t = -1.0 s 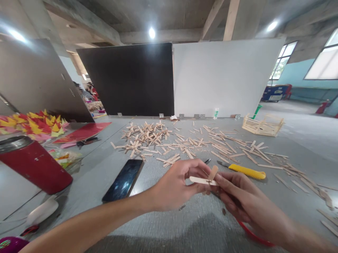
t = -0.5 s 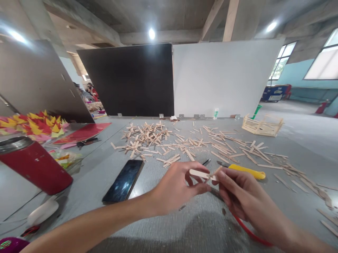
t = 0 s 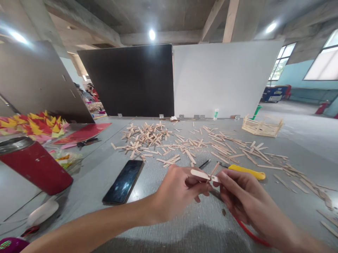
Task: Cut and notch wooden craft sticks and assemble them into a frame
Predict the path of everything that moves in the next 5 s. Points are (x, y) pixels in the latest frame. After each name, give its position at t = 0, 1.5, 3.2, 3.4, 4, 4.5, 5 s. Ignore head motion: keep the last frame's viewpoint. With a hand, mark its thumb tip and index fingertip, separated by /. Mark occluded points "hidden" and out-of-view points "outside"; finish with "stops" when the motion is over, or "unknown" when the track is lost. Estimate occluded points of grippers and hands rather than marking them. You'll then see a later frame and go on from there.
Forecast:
cross-shaped craft stick assembly: (209, 178) (211, 177) (193, 163) (194, 163) (193, 161) (193, 162) (209, 187)
short wooden craft stick: hidden hidden hidden hidden hidden (210, 183) (217, 155)
left hand: (214, 186)/(217, 192) (219, 182)/(209, 172) (197, 163)/(196, 173) (198, 164)/(197, 174) (199, 161)/(199, 170) (200, 158)/(198, 165) (213, 178)/(220, 193)
right hand: (217, 171)/(218, 195) (216, 175)/(218, 192) outside unknown

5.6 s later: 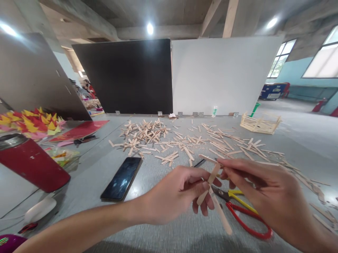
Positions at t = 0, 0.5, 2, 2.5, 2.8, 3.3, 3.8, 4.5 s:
cross-shaped craft stick assembly: (210, 186) (212, 181) (213, 179) (216, 184) (216, 188) (215, 188) (215, 188) (226, 200)
short wooden craft stick: (210, 160) (203, 173) hidden hidden hidden hidden hidden hidden
left hand: (215, 183)/(218, 198) (216, 184)/(219, 203) (207, 180)/(217, 176) (212, 183)/(212, 184) (219, 186)/(214, 193) (217, 185)/(214, 193) (217, 182)/(213, 191) (228, 199)/(221, 211)
right hand: (226, 169)/(217, 166) (228, 188)/(217, 174) (230, 184)/(221, 179) (219, 186)/(213, 188) (230, 184)/(218, 180) (219, 190)/(214, 183) (237, 168)/(221, 185) (219, 177)/(220, 191)

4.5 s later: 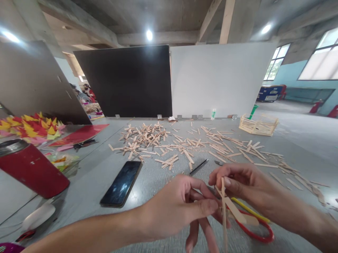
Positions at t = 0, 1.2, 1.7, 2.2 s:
cross-shaped craft stick assembly: (225, 202) (220, 200) (229, 216) (228, 215)
left hand: (227, 201)/(220, 214) (217, 186)/(216, 198) (220, 208)/(224, 225) (218, 205)/(222, 217)
right hand: (218, 180)/(220, 194) (220, 206)/(217, 197) unknown

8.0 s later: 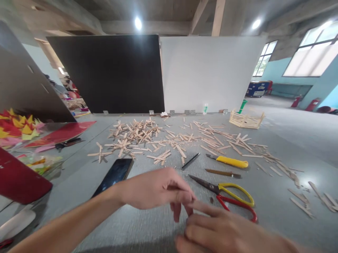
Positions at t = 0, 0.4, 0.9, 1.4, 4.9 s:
left hand: (206, 208)/(199, 232) (177, 171)/(172, 178) (168, 160)/(174, 161) (170, 163)/(172, 168) (113, 128)/(114, 123)

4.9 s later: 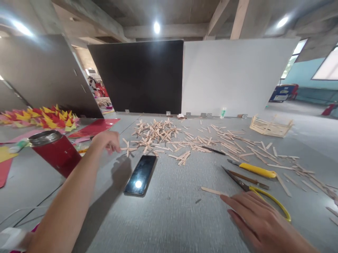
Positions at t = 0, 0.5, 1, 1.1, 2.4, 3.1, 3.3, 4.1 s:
cross-shaped craft stick assembly: (128, 148) (136, 151) (144, 154) (144, 154) (225, 192) (223, 191) (224, 195) (225, 195)
right hand: (233, 208)/(219, 197) (224, 212)/(210, 204) (228, 210)/(214, 203) (229, 211)/(215, 204) (238, 192)/(235, 199) (239, 192)/(236, 201) (238, 194)/(235, 203) (241, 194)/(239, 204)

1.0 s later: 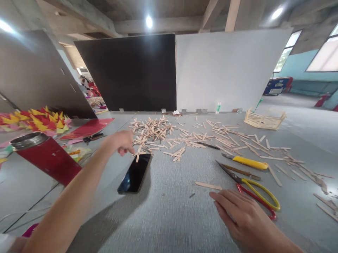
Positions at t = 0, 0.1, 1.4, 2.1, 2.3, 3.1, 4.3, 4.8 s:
cross-shaped craft stick assembly: (139, 153) (139, 153) (216, 186) (215, 185) (216, 189) (217, 189) (173, 137) (118, 140)
left hand: (141, 144)/(139, 142) (143, 149)/(141, 146) (219, 185)/(220, 188) (214, 182)/(215, 185) (216, 188)/(217, 194) (214, 195)/(220, 201) (173, 137)/(173, 139) (126, 130)/(122, 126)
right hand: (219, 203)/(208, 197) (220, 204)/(208, 198) (229, 185)/(226, 192) (230, 185)/(228, 194) (228, 187)/(226, 196) (231, 187)/(230, 196) (230, 189)/(221, 176) (222, 188)/(214, 187)

